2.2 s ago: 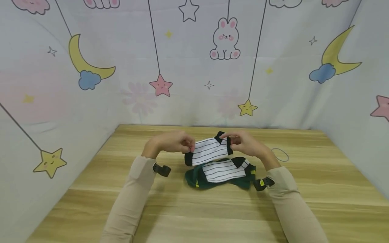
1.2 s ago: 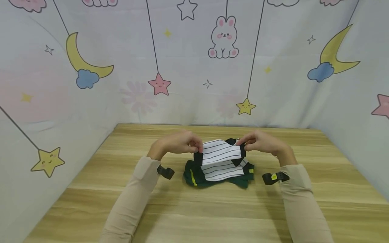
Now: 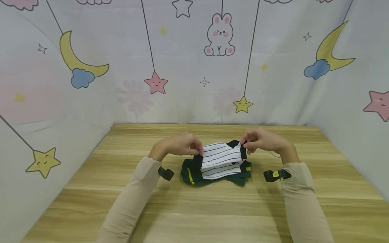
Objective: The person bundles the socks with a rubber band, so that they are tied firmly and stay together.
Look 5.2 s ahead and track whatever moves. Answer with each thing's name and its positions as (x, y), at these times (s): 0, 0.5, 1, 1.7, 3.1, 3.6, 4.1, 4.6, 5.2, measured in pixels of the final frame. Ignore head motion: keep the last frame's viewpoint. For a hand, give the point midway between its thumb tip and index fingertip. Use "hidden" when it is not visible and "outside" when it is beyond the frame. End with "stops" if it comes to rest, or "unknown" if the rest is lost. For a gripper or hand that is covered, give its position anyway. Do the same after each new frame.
white striped sock with black heel and toe: (219, 155) (221, 159) (221, 163) (220, 166) (220, 166) (219, 167) (220, 167) (222, 169) (222, 170)
left hand: (196, 153) (197, 156) (197, 159) (198, 166) (196, 168) (196, 168) (201, 168) (215, 164) (229, 163)
right hand: (239, 145) (240, 148) (240, 155) (241, 162) (242, 166) (240, 164) (240, 163) (242, 156) (254, 147)

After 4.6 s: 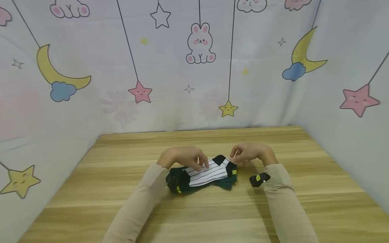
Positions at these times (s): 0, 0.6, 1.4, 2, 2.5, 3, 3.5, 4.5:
white striped sock with black heel and toe: (208, 173) (209, 175) (208, 177) (207, 179) (206, 179) (205, 181) (204, 181) (201, 177)
blue rubber band: (263, 152) (263, 152) (263, 152) (261, 151) (261, 151) (259, 152) (257, 150) (254, 146)
left hand: (202, 169) (216, 167) (220, 169) (219, 168) (219, 170) (218, 171) (215, 169) (208, 168)
right hand: (229, 159) (240, 149) (256, 146) (262, 146) (264, 152) (261, 153) unknown

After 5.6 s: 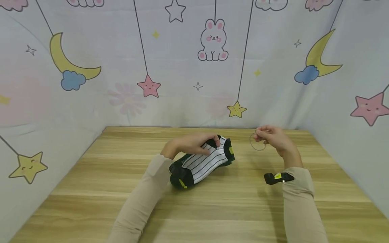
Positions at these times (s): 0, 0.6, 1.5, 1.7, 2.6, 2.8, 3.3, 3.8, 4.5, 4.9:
white striped sock with black heel and toe: (205, 161) (203, 153) (202, 146) (202, 144) (204, 141) (204, 142) (204, 146) (204, 152) (211, 150) (217, 143)
stack of green and striped socks: (204, 164) (202, 156) (202, 148) (202, 146) (204, 144) (204, 144) (205, 148) (204, 153) (210, 152) (216, 146)
blue rubber band: (258, 142) (249, 140) (244, 130) (243, 132) (231, 129) (231, 131) (227, 132) (225, 136) (224, 131) (224, 122)
left hand: (211, 149) (207, 141) (204, 132) (203, 130) (202, 127) (204, 129) (208, 132) (214, 137) (214, 130) (212, 123)
right hand: (251, 132) (243, 131) (237, 128) (234, 130) (219, 126) (218, 125) (213, 129) (210, 134) (215, 129) (224, 122)

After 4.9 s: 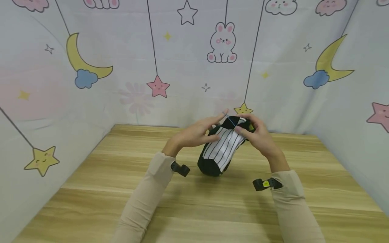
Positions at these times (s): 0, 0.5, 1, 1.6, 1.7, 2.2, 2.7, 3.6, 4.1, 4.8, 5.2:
white striped sock with black heel and toe: (224, 144) (233, 135) (231, 140) (224, 149) (224, 150) (222, 146) (216, 137) (210, 132) (210, 131) (205, 117) (206, 117)
stack of green and striped socks: (224, 146) (234, 139) (233, 142) (226, 151) (225, 151) (224, 148) (218, 138) (212, 133) (211, 134) (206, 119) (207, 119)
blue rubber band: (232, 123) (241, 125) (239, 130) (233, 138) (233, 138) (231, 138) (227, 130) (228, 132) (235, 142) (226, 120) (228, 119)
left hand: (220, 124) (221, 130) (219, 131) (225, 141) (225, 140) (222, 134) (216, 124) (210, 118) (209, 117) (200, 104) (203, 106)
right hand: (231, 123) (245, 115) (240, 117) (229, 121) (228, 121) (229, 120) (234, 119) (235, 141) (251, 160) (240, 113) (240, 115)

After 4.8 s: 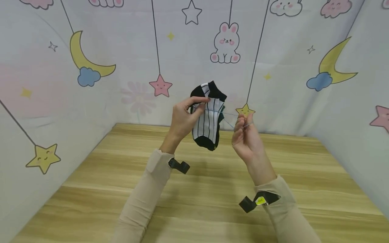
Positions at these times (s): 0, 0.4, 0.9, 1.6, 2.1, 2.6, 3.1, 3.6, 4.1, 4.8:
white striped sock with black heel and toe: (208, 117) (210, 118) (212, 123) (212, 128) (210, 130) (211, 134) (212, 140) (209, 149) (208, 150) (211, 147)
stack of green and striped socks: (209, 119) (211, 119) (213, 125) (213, 130) (211, 132) (211, 136) (212, 142) (209, 151) (208, 152) (211, 149)
blue rubber band: (229, 121) (231, 120) (232, 120) (233, 125) (233, 125) (234, 130) (242, 122) (234, 127) (230, 132) (229, 128)
left hand: (203, 104) (207, 106) (211, 111) (214, 113) (214, 113) (216, 117) (224, 126) (224, 135) (227, 136) (227, 126)
right hand: (244, 114) (243, 115) (237, 111) (230, 113) (229, 113) (228, 115) (230, 113) (223, 119) (219, 128) (225, 126)

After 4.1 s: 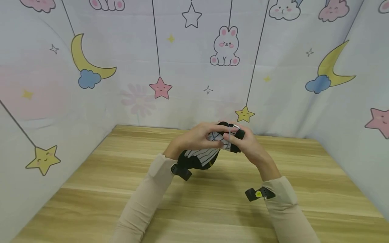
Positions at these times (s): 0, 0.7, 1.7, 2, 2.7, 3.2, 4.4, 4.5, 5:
white striped sock with black heel and toe: (207, 152) (210, 149) (224, 136) (223, 135) (224, 136) (225, 136) (228, 130) (228, 131) (224, 133)
stack of green and striped socks: (208, 153) (211, 151) (223, 141) (222, 138) (223, 139) (224, 139) (227, 136) (226, 137) (221, 139)
blue rubber band: (229, 134) (228, 130) (230, 127) (230, 127) (228, 129) (229, 129) (238, 122) (238, 123) (234, 129)
left hand: (226, 138) (226, 127) (220, 121) (219, 124) (220, 132) (219, 131) (220, 131) (219, 132) (212, 133)
right hand: (218, 130) (224, 128) (240, 119) (241, 118) (238, 120) (239, 119) (249, 113) (248, 114) (243, 121)

